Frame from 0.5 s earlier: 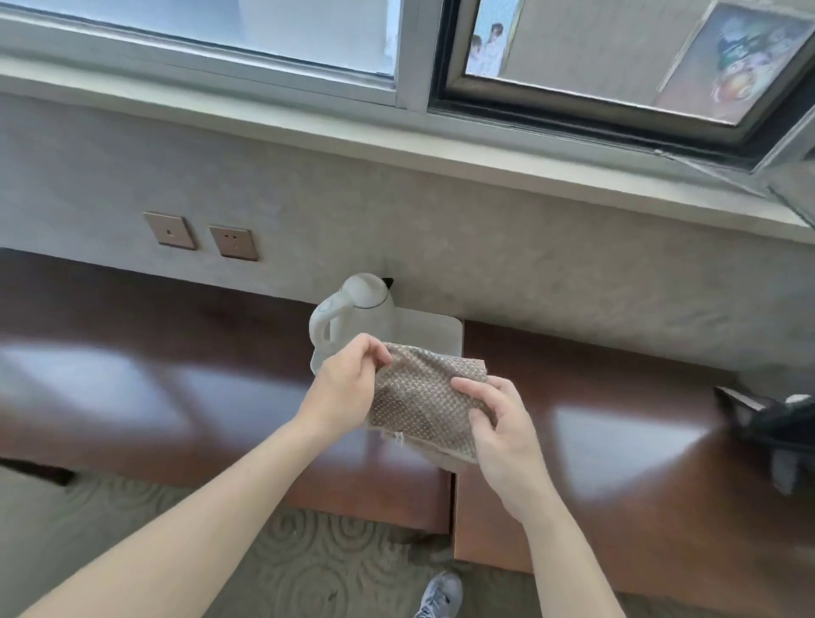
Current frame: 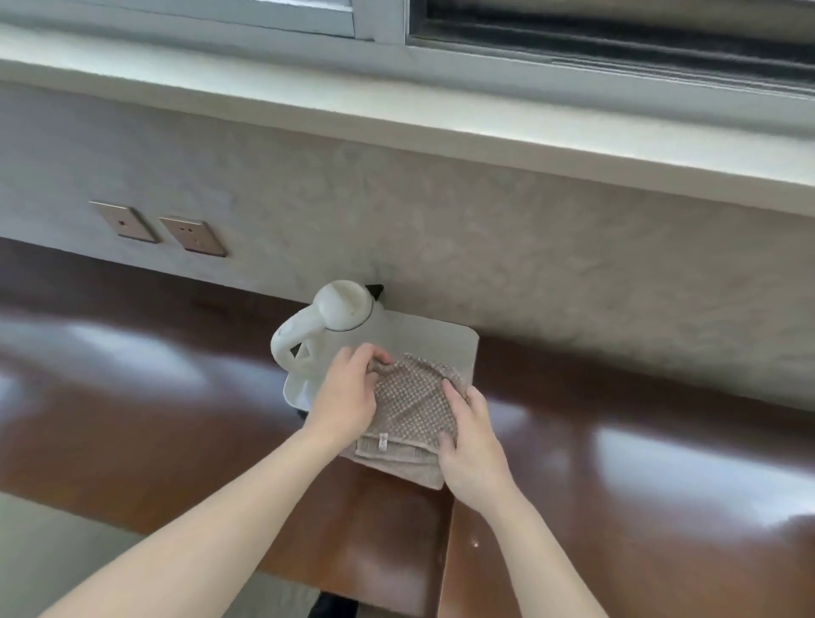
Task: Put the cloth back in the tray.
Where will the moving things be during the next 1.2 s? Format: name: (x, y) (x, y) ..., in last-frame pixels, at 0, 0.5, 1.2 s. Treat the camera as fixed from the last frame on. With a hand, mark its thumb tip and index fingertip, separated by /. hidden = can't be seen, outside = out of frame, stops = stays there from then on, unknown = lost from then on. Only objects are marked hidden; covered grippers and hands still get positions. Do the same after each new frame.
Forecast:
folded brown patterned cloth: (410, 415) (435, 362) (430, 363)
left hand: (370, 373)/(391, 362) (415, 399)/(422, 361) (421, 410)/(413, 362)
right hand: (447, 431)/(444, 379) (419, 377)/(435, 359) (420, 356)/(442, 351)

